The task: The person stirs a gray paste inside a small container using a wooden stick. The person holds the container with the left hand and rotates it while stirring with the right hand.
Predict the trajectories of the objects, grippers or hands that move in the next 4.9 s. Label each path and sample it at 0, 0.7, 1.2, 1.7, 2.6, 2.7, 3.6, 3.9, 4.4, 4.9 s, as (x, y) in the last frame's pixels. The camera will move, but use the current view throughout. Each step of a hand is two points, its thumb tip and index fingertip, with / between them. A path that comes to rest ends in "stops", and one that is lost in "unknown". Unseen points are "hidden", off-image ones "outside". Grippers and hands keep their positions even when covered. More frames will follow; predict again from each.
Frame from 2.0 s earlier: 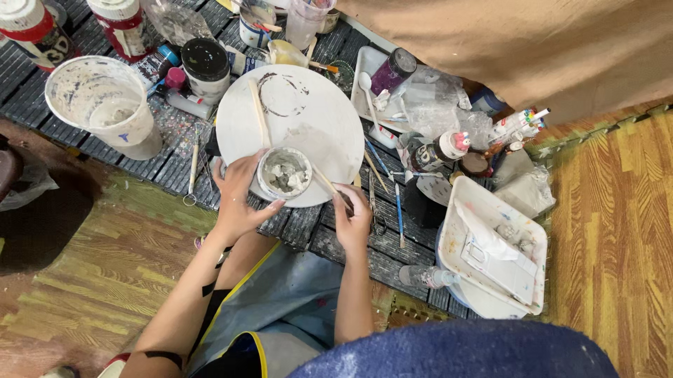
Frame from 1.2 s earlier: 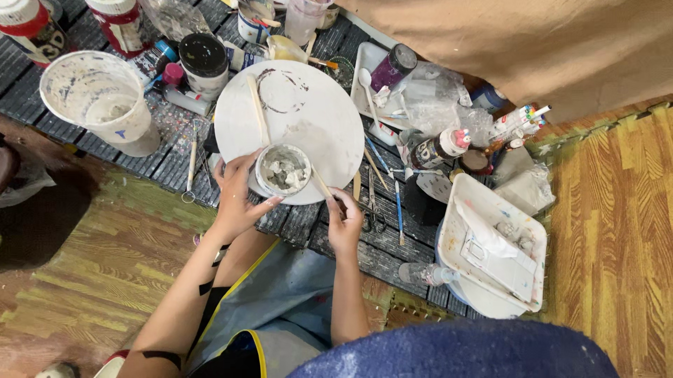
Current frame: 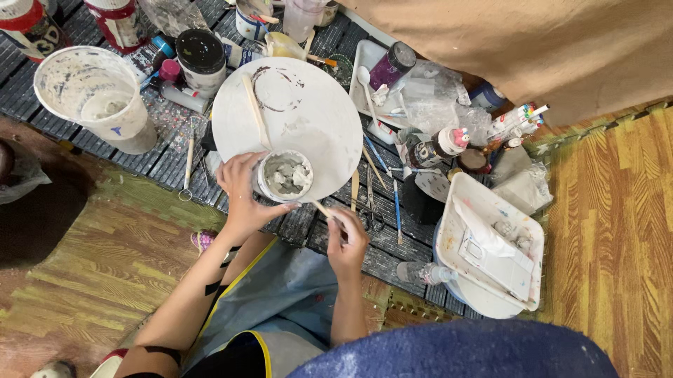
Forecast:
small paint-speckled container of gray paste: (284, 176) (286, 175) (285, 173) (291, 181) (297, 190) (297, 189) (302, 191) (304, 192) (305, 195) (291, 177)
flat wooden stick: (331, 217) (334, 215) (328, 218) (335, 183) (339, 180) (339, 181) (347, 189) (346, 190) (350, 198) (363, 187)
left hand: (299, 205)/(266, 156) (293, 205)/(269, 160) (297, 202)/(271, 160) (296, 210)/(273, 174) (289, 213)/(293, 195) (289, 211)/(297, 194) (288, 214)/(307, 200) (286, 214)/(310, 203) (289, 217)/(312, 207) (290, 208)/(272, 168)
right hand: (331, 220)/(330, 209) (336, 218)/(337, 209) (331, 222)/(332, 213) (339, 194)/(341, 181) (348, 188)/(345, 177) (349, 187)/(346, 178) (361, 197)/(358, 188) (360, 199)/(356, 189) (364, 206)/(358, 196) (365, 195)/(364, 183)

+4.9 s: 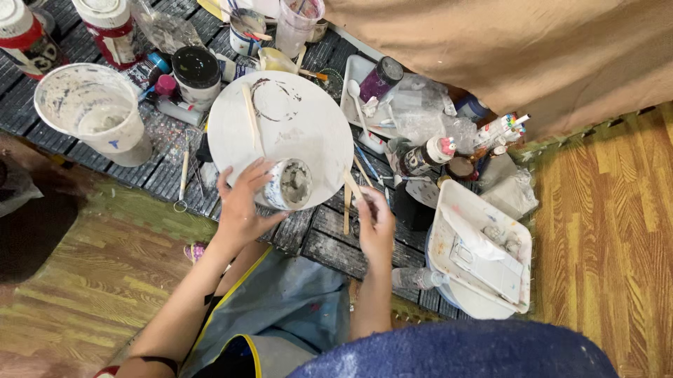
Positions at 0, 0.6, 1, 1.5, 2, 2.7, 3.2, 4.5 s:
flat wooden stick: (356, 192) (321, 193) (323, 194) (328, 195) (333, 183) (328, 175) (327, 213) (326, 197)
left hand: (286, 214)/(268, 175) (284, 209)/(255, 160) stops
right hand: (359, 200)/(358, 188) (327, 203)/(327, 193) (331, 205)/(330, 194) (337, 208)/(337, 198) (342, 192)/(340, 181) (342, 188)/(334, 176) (335, 217)/(330, 207) (339, 212)/(337, 201)

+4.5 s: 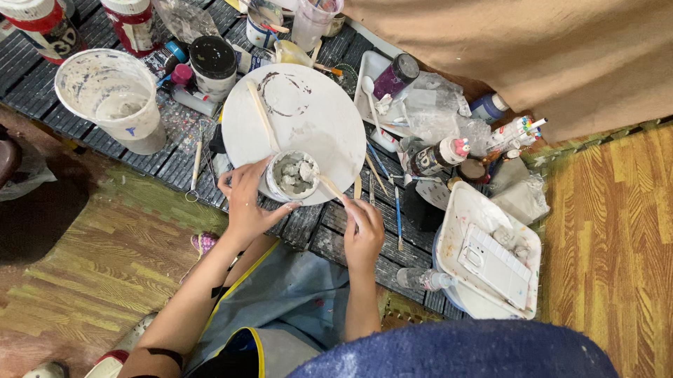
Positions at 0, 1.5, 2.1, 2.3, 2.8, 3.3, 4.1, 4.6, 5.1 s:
small paint-speckled container of gray paste: (290, 177) (275, 166) (277, 160) (278, 160) (277, 163) (305, 165) stops
flat wooden stick: (336, 193) (311, 199) (324, 179) (324, 178) (335, 188) (360, 176) (363, 141) (372, 153) (357, 136)
left hand: (299, 206)/(270, 158) (285, 194)/(253, 145) (289, 185)/(253, 141) (290, 185)/(255, 141) (287, 189)/(255, 143) (286, 187)/(268, 148) (300, 195)/(290, 132) (320, 191)/(295, 136) (313, 194)/(293, 136)
right hand: (349, 209)/(347, 198) (318, 210)/(316, 199) (327, 189)/(327, 177) (328, 186)/(326, 172) (347, 202)/(340, 186) (360, 190)/(364, 180) (369, 145)/(363, 139) (378, 148)/(371, 150) (352, 131)/(350, 132)

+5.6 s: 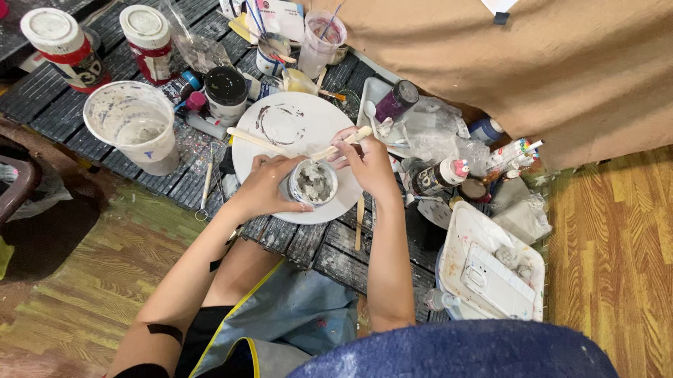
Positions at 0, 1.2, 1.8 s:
flat wooden stick: (342, 144) (322, 179) (350, 183)
right hand: (339, 141)/(335, 142) (323, 170)/(321, 181) (366, 181)/(358, 177)

